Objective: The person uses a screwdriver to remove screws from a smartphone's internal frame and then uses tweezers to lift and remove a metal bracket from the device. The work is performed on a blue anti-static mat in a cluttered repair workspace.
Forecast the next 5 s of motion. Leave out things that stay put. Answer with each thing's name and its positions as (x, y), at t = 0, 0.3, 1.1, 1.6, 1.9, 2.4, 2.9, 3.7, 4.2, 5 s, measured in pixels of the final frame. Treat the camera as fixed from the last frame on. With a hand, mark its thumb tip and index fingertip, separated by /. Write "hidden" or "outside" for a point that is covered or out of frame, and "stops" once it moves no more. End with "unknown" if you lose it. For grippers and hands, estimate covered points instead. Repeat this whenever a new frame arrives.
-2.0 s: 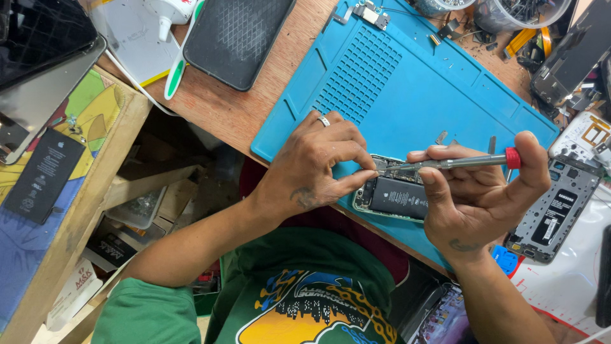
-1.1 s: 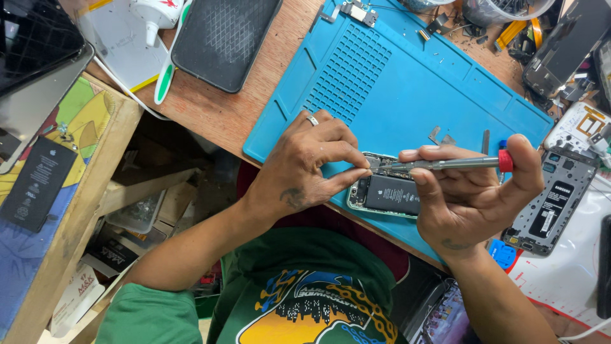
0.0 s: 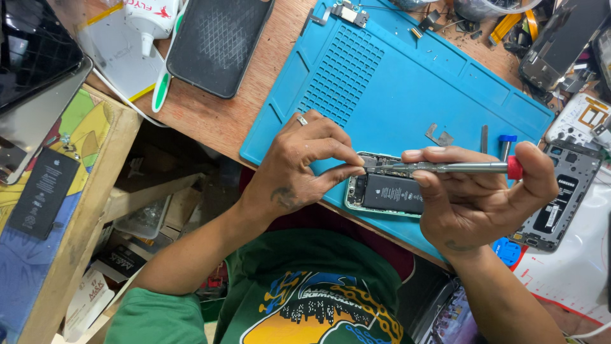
left hand: (361, 177)/(356, 166) (360, 176)/(355, 166) (359, 175)/(357, 165) (360, 176)/(356, 166) (359, 173)/(354, 166) (360, 177)/(355, 167) (361, 179)/(356, 166) (361, 178)/(356, 165) (361, 178)/(356, 166) (360, 158)/(354, 151)
right hand: (421, 173)/(511, 158) (413, 174)/(501, 157) (415, 169)/(501, 152) (422, 169)/(513, 153) (425, 170)/(515, 155) (422, 171)/(512, 160) (417, 172)/(504, 159) (417, 173)/(504, 160) (413, 172)/(497, 159) (422, 171)/(510, 161)

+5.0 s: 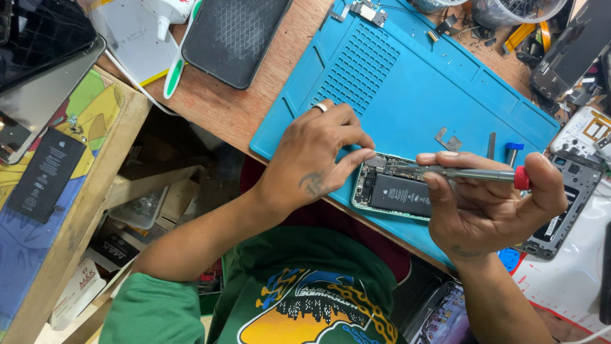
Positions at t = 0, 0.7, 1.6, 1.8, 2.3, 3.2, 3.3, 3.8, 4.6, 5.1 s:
silver screwdriver with red cap: (460, 173) (444, 173) (424, 171) (423, 172) (417, 180) (411, 173) (410, 174) (409, 175) (407, 178) (407, 172)
left hand: (371, 157)/(364, 149) (377, 160)/(361, 151) (375, 159)/(360, 149) (375, 159)/(360, 150) (372, 144)/(362, 145) stops
right hand: (432, 173)/(524, 166) (414, 177)/(496, 163) (393, 175)/(459, 160) (393, 175)/(459, 160) (390, 178)/(446, 169) (392, 178)/(434, 158) (391, 177)/(431, 156) (393, 176)/(431, 158) stops

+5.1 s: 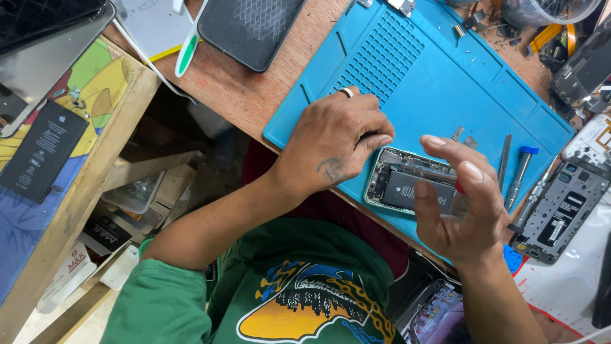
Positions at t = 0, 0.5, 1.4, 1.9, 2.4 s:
silver screwdriver with red cap: (432, 175) (431, 182) (446, 170) stops
left hand: (389, 141)/(382, 139) (382, 149)/(386, 141) (397, 178)/(392, 155) (394, 174)/(391, 155) (397, 174)/(395, 161)
right hand: (416, 176)/(465, 164) (417, 177)/(458, 170) (427, 176)/(481, 158) (425, 176)/(478, 156) (423, 176)/(475, 156)

